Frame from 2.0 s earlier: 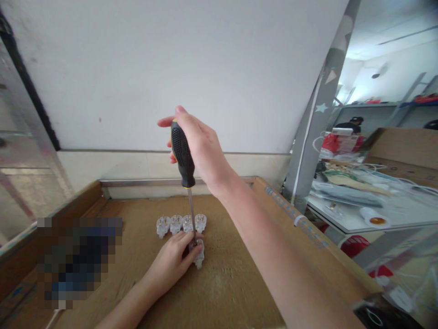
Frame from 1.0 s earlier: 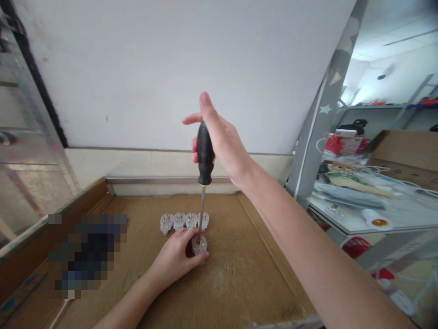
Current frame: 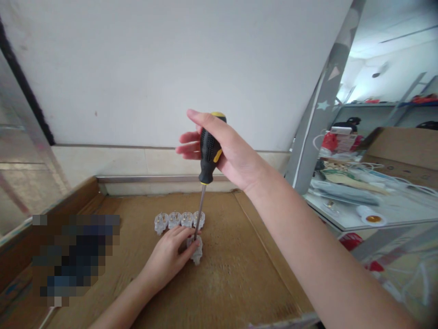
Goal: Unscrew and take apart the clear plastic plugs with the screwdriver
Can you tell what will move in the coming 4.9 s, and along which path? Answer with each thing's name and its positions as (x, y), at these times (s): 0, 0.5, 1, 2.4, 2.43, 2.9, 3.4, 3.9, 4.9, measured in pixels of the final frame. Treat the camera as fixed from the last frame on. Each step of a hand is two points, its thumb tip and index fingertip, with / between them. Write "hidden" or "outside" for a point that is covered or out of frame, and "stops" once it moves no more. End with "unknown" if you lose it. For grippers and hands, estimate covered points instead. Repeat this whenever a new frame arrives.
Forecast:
black and yellow screwdriver: (207, 168) (201, 168) (203, 163) (177, 173) (179, 172) (200, 169) (209, 168) (205, 167) (239, 170)
left hand: (197, 241)/(200, 237) (195, 241)/(197, 240) (196, 249)/(198, 234) (197, 262)/(199, 233) stops
right hand: (185, 110)/(190, 129) (175, 105)/(182, 127) (182, 107)/(189, 121) (147, 89)/(148, 123) (151, 92)/(157, 125) (197, 103)/(183, 115) (186, 124)/(203, 130) (198, 88)/(190, 124) (237, 92)/(253, 117)

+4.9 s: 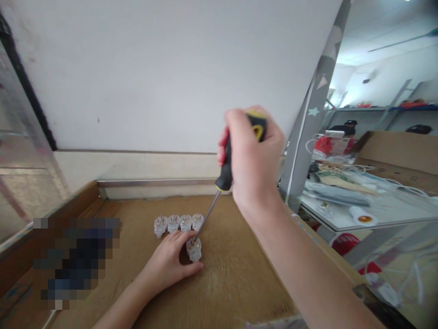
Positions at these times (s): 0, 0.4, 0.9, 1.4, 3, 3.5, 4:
black and yellow screwdriver: (229, 174) (243, 184) (254, 181) (225, 162) hidden (247, 277) (247, 277)
clear plastic plug: (194, 249) (195, 251) (213, 219) (208, 221) (207, 223) (212, 224) (211, 223)
left hand: (197, 264)/(197, 237) (198, 269)/(199, 239) (218, 239)/(220, 215) (206, 223)/(207, 206) (164, 226)/(169, 217) (170, 226)/(175, 220) (166, 226)/(168, 216)
right hand: (230, 107)/(244, 128) (238, 147)/(243, 156) (252, 147)/(257, 156) (210, 133)/(218, 154) unknown

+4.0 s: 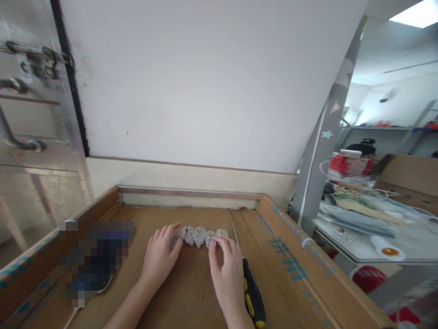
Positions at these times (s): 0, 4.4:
clear plastic plug: (222, 237) (240, 232)
clear plastic plug: (188, 235) (224, 235)
clear plastic plug: (211, 239) (244, 257)
left hand: (179, 236)/(181, 226) (191, 242)/(199, 234)
right hand: (213, 244)/(212, 239) (240, 287)/(243, 263)

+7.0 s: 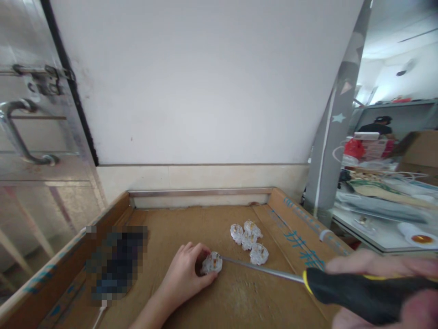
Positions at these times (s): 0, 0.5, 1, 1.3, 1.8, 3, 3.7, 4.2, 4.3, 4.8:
black and yellow screwdriver: hidden (284, 237) (287, 226) (270, 220) (250, 189) (230, 200) (232, 200) (223, 196) (227, 197) (229, 203)
clear plastic plug: (213, 264) (218, 268) (222, 274) (222, 273) (222, 272) (216, 267) stops
left hand: (211, 272)/(209, 259) (216, 281)/(218, 259) (219, 280)/(221, 265) (219, 280)/(223, 265) (226, 283)/(222, 266) (222, 276)/(219, 259) (218, 262)/(220, 257) (218, 267)/(217, 257) (218, 266)/(217, 257) (214, 262)/(215, 257)

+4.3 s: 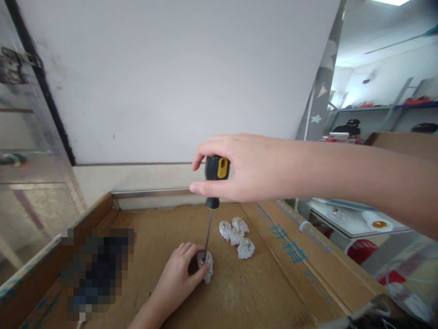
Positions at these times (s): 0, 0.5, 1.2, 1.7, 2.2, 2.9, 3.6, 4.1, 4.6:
right hand: (203, 182)/(197, 175) (198, 176)/(194, 181) (201, 195)/(191, 180) (209, 186)/(197, 169) (210, 176)/(209, 176) (209, 183)/(202, 170) (216, 187)/(196, 167) (210, 182)/(198, 160) (208, 179)/(203, 168)

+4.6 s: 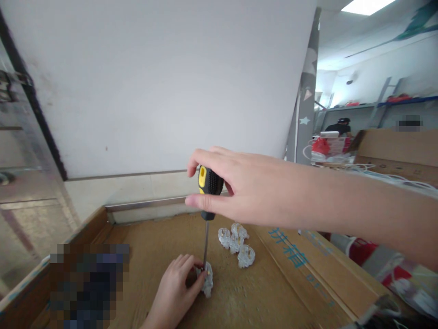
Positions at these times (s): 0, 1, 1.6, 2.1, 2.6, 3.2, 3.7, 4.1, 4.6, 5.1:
black and yellow screwdriver: (209, 207) (211, 193) (232, 249) (241, 273) stops
clear plastic plug: (207, 278) (204, 277) (202, 277) (202, 277) (204, 265) (202, 266) (203, 267) (205, 266) stops
left hand: (203, 271)/(202, 273) (200, 264)/(200, 268) (189, 258)/(191, 255) (185, 257)/(190, 252) (188, 275)/(195, 247) (196, 289)/(198, 240) (193, 288)/(197, 242) (200, 293)/(201, 245) (203, 290)/(202, 247) (202, 296)/(206, 253)
right hand: (196, 189)/(192, 178) (203, 175)/(199, 156) unknown

